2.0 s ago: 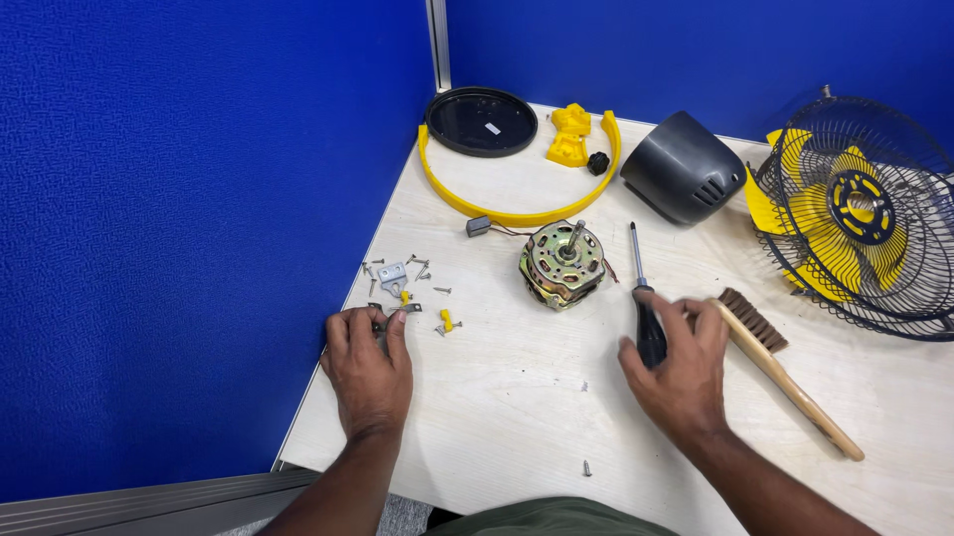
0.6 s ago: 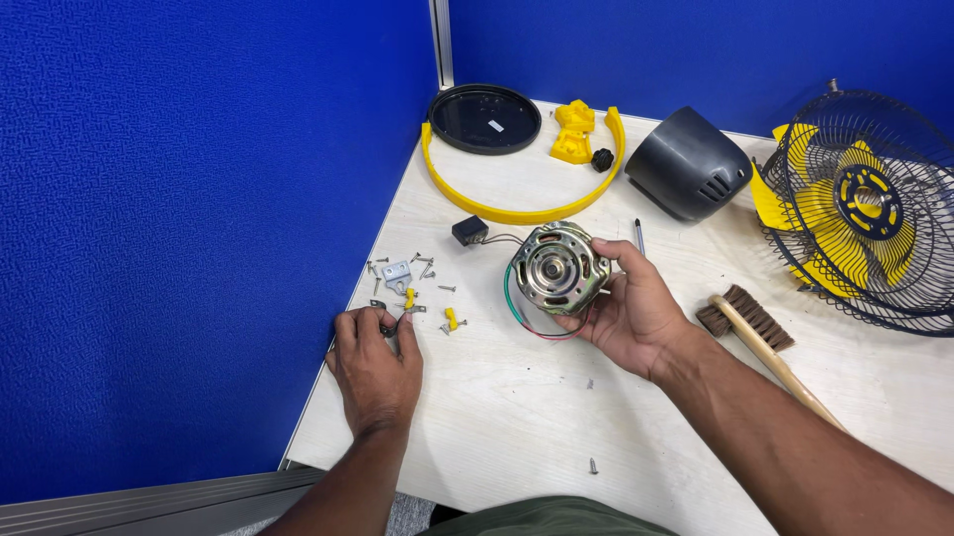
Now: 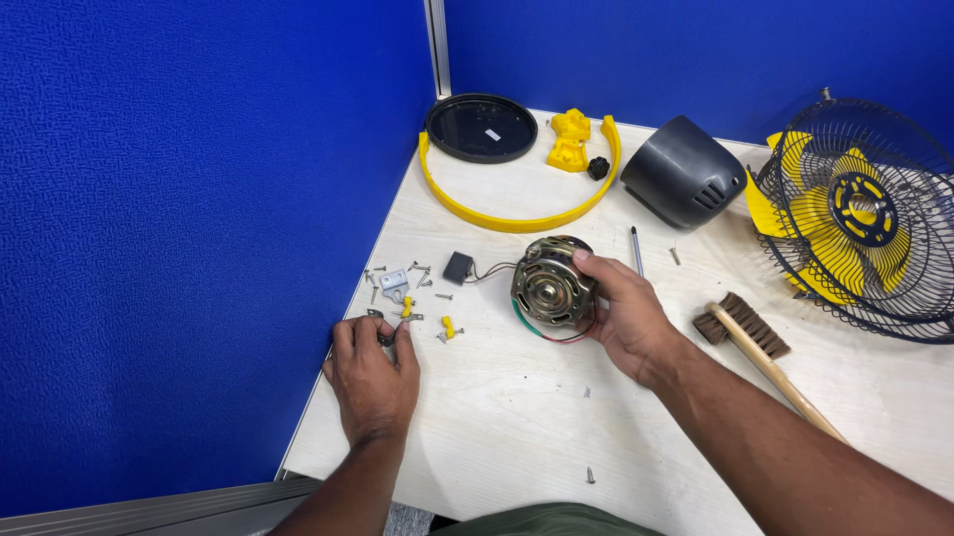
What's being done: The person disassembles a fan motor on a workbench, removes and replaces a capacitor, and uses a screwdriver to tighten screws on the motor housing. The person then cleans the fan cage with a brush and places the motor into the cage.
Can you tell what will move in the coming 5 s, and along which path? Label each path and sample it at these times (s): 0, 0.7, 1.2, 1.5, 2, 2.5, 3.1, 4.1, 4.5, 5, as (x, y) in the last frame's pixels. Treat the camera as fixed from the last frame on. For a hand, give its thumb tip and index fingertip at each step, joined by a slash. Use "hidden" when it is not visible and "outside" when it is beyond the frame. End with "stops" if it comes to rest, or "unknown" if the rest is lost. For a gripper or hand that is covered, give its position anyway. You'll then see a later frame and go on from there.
left hand: (403, 331)/(390, 337) (410, 339)/(396, 333) (405, 331)/(395, 333) (399, 331)/(388, 335) (400, 334)/(391, 330) (403, 337)/(396, 325) (398, 348)/(384, 313) (401, 356)/(385, 314) (409, 339)/(399, 321) (536, 296)/(482, 273)
right hand: (581, 253)/(568, 263) (565, 255)/(581, 271) (540, 314)/(584, 267) (546, 328)/(592, 272) (547, 323)/(587, 281) (538, 335)/(587, 285) (566, 351)/(591, 298) (565, 350)/(573, 323) (587, 354)/(586, 322) (615, 371)/(608, 353)

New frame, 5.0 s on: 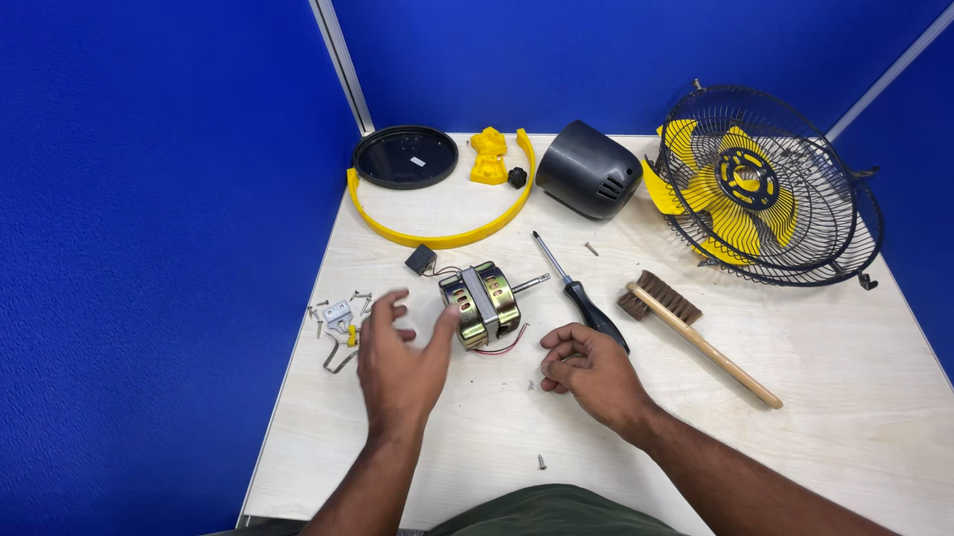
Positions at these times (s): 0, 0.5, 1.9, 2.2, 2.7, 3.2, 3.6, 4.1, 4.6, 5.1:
metal fan motor with capacitor: (480, 305) (472, 295) (489, 284) stops
black wire fan cage with open hub: (747, 179) (747, 179) (747, 179) (737, 171) (777, 165) (635, 185) (517, 168) (486, 155) (489, 152) (507, 132)
wooden brush: (696, 339) (696, 339) (696, 339) (696, 339) (696, 339) (696, 339) (696, 339) (694, 182) (601, 127) (491, 101)
left hand: (455, 310)/(406, 298) (503, 295)/(436, 273) (472, 301)/(415, 279) (521, 256)/(483, 220) (500, 254)/(468, 227) (600, 229)/(587, 185) (458, 228)/(452, 167) (425, 223)/(418, 153) (408, 218)/(419, 144) (406, 96)/(465, 97)
right hand: (550, 365)/(544, 349) (566, 372)/(559, 364) (705, 259)/(719, 229) (705, 207)/(738, 171) (717, 195)/(761, 180) (604, 249)/(620, 190) (706, 357)/(735, 316) (697, 238)/(694, 236) (629, 178)/(643, 143) (524, 173)/(525, 122)

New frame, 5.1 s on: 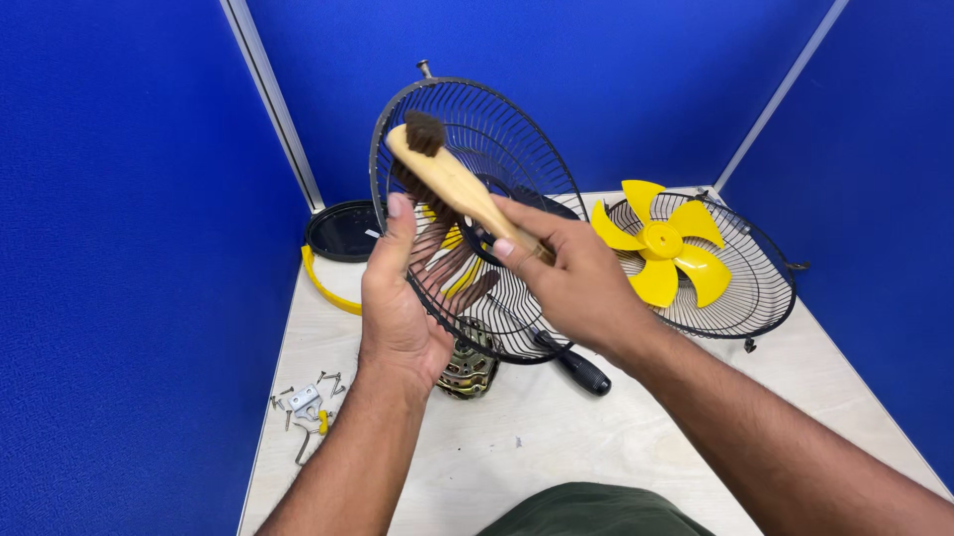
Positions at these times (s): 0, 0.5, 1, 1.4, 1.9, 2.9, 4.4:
black wire fan cage with open hub: (484, 220) (473, 179) (535, 168) (578, 207) (550, 182) (429, 304) (460, 354)
wooden brush: (464, 191) (602, 238) (663, 201) (577, 79) (585, 253) (626, 353) (648, 387)
left hand: (391, 196)/(438, 186) (359, 159)/(395, 154) (430, 129)/(458, 130) (471, 146)/(512, 161) (429, 156)/(478, 156) (328, 352)/(340, 298) (370, 384)/(333, 367)
right hand: (500, 251)/(494, 204) (640, 263)/(634, 238) (697, 237)/(698, 214) (576, 147)/(579, 111) (636, 276)/(606, 256) (667, 380)/(652, 342) (564, 371)/(582, 339)

